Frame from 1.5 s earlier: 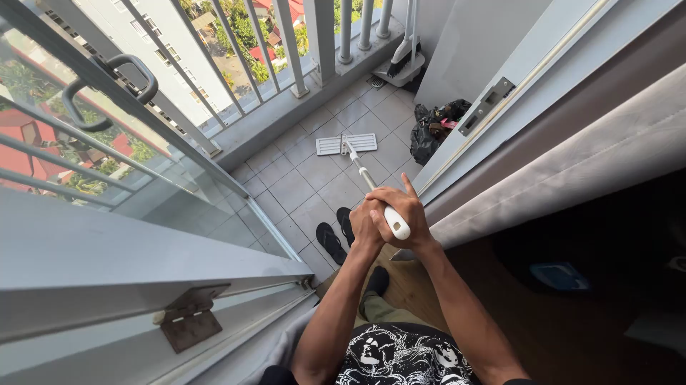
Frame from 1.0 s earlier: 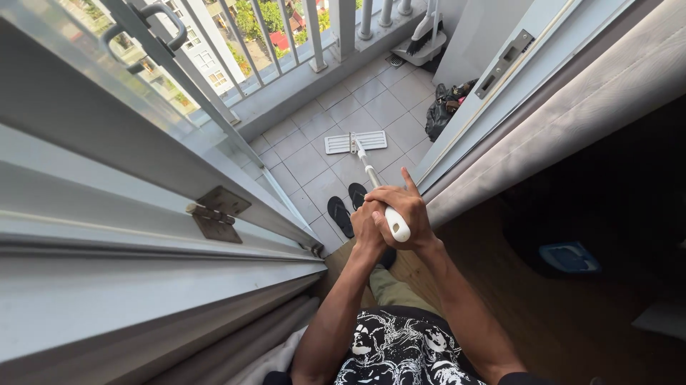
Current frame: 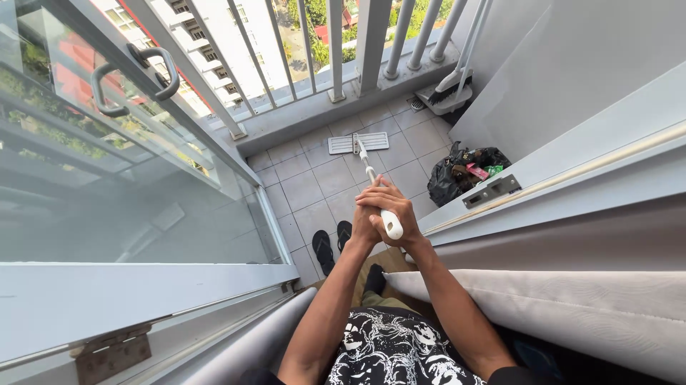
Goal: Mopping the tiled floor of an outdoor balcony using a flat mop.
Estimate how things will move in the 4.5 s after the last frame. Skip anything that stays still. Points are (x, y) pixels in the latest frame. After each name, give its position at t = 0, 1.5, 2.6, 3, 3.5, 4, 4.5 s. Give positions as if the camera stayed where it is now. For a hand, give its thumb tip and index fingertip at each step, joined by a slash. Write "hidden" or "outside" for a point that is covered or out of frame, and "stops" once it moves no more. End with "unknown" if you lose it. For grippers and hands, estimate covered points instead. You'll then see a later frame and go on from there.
white flat mop: (370, 171) (273, 184) (264, 127) (243, 103) (277, 83) (327, 37) (358, 14)
left hand: (397, 210)/(384, 184) (321, 174)/(315, 166) (295, 126)/(289, 119) (280, 110)/(279, 99) (299, 105)/(307, 89) (338, 70)/(348, 65) (379, 49)/(380, 42)
right hand: (370, 217)/(361, 205) (275, 173)/(273, 178) (256, 107)/(246, 115) (226, 65)/(210, 71) (267, 37)/(246, 33) outside outside

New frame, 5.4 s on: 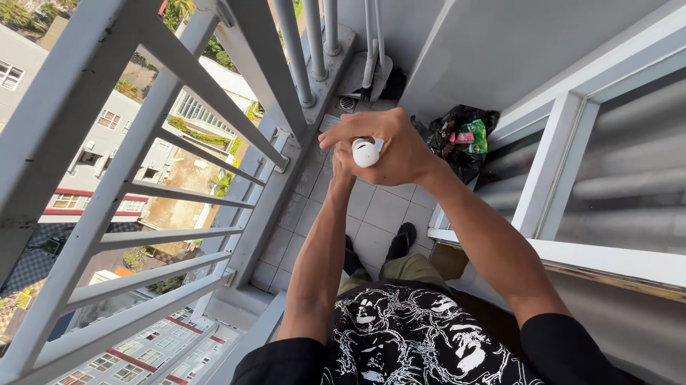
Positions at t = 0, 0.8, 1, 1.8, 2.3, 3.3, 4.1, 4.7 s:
white flat mop: (358, 155) (302, 209) (270, 245) (258, 270) (264, 210) (263, 166) (314, 131) (310, 142)
left hand: (370, 142)/(360, 133) (329, 200)/(323, 205) (298, 225)/(296, 239) (295, 241)/(296, 246) (292, 221)/(281, 198) (296, 151)/(281, 125) (332, 106)/(314, 88) (322, 113)/(313, 96)
right hand: (343, 151)/(329, 144) (266, 161)/(265, 161) (214, 211)/(224, 213) (177, 267)/(219, 273) (196, 176)/(218, 218) (192, 127)/(204, 168) (264, 116)/(278, 142) (283, 152)/(309, 164)

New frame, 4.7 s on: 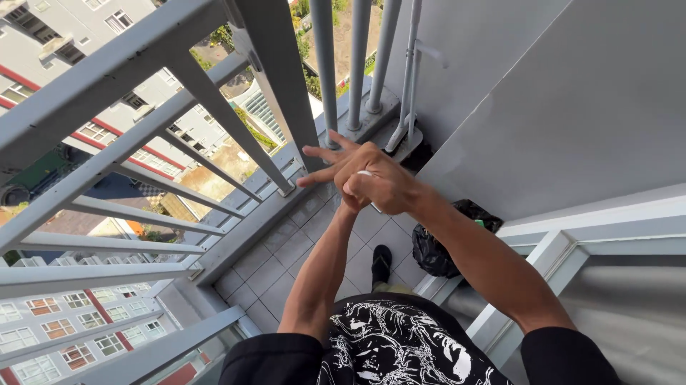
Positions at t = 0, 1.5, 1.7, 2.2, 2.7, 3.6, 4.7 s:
white flat mop: (364, 182) (386, 312) (385, 318) (382, 330) (383, 359) outside outside
left hand: (381, 161)/(381, 142) (386, 325)/(385, 322) (387, 329)/(381, 328) (387, 338)/(385, 334) (389, 374)/(385, 372) outside outside
right hand: (352, 187)/(363, 205) outside outside outside outside outside outside

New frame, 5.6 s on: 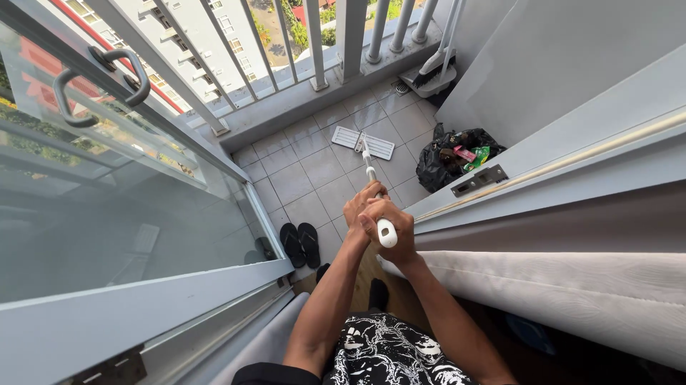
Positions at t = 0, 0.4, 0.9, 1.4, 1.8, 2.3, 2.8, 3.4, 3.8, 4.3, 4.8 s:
white flat mop: (371, 173) (382, 212) (362, 255) (347, 297) (362, 242) (385, 147) (388, 116) (368, 121) (358, 118) (357, 99) (358, 113)
left hand: (387, 197)/(384, 198) (399, 234)/(396, 231) (378, 281)/(378, 261) (365, 382)/(333, 313) (401, 303)/(393, 272) (426, 202)/(420, 180) (431, 160)/(423, 145) (401, 164)/(387, 156) (398, 162)/(391, 143) (386, 131)/(385, 116) (388, 157)/(385, 141)
right hand: (362, 216)/(369, 221) (393, 285)/(406, 286) (362, 342)/(379, 345) (343, 337)/(355, 346) (359, 299)/(348, 269) (394, 204)/(383, 181) (400, 159)/(387, 141) (375, 166)/(369, 166) (363, 169)/(356, 143) (359, 144)/(359, 121) (367, 158)/(370, 148)

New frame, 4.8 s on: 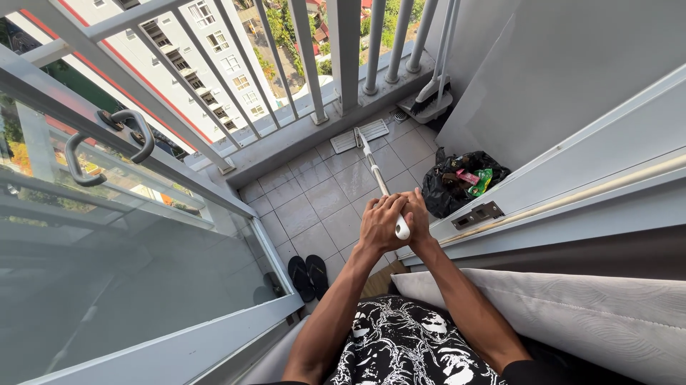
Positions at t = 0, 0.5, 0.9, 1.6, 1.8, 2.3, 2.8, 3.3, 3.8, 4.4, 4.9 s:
white flat mop: (375, 171) (390, 185) (393, 156) (394, 150) (395, 161) (392, 162) (388, 164) (382, 191) (390, 233) (388, 311) (377, 341)
left hand: (409, 217)/(404, 200) (429, 240)/(421, 220) (423, 201)/(419, 183) (420, 194)/(414, 180) (425, 211)/(417, 199) (421, 222)/(414, 203) (415, 213)/(409, 197) (408, 259)/(405, 237) (414, 295)/(411, 275) (416, 384)/(411, 361) outside
right hand: (386, 212)/(387, 202) (396, 234)/(399, 221) (397, 203)/(393, 190) (394, 190)/(393, 179) (401, 200)/(395, 194) (400, 211)/(395, 201) (391, 203)/(390, 194) (392, 243)/(386, 222) (400, 279)/(392, 257) (402, 367)/(391, 341) outside/(383, 372)

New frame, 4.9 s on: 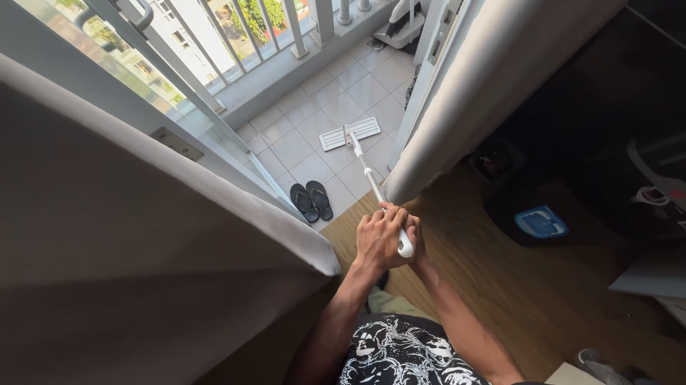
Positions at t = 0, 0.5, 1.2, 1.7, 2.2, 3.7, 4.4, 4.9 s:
white flat mop: (369, 173) (392, 172) (419, 170) (410, 173) (405, 169) (356, 118) (326, 94) (327, 95)
left hand: (412, 232)/(403, 220) (442, 222)/(434, 208) (479, 204)/(468, 196) (465, 205)/(453, 199) (462, 200)/(453, 192) (407, 130)/(394, 124) (371, 109)/(360, 101) (371, 112)/(360, 106)
right hand: (392, 221)/(382, 212) (419, 214)/(406, 201) (447, 212)/(434, 200) (445, 206)/(428, 199) (430, 207)/(419, 194) (382, 151)/(384, 147) (352, 125)/(352, 123) (354, 127)/(357, 122)

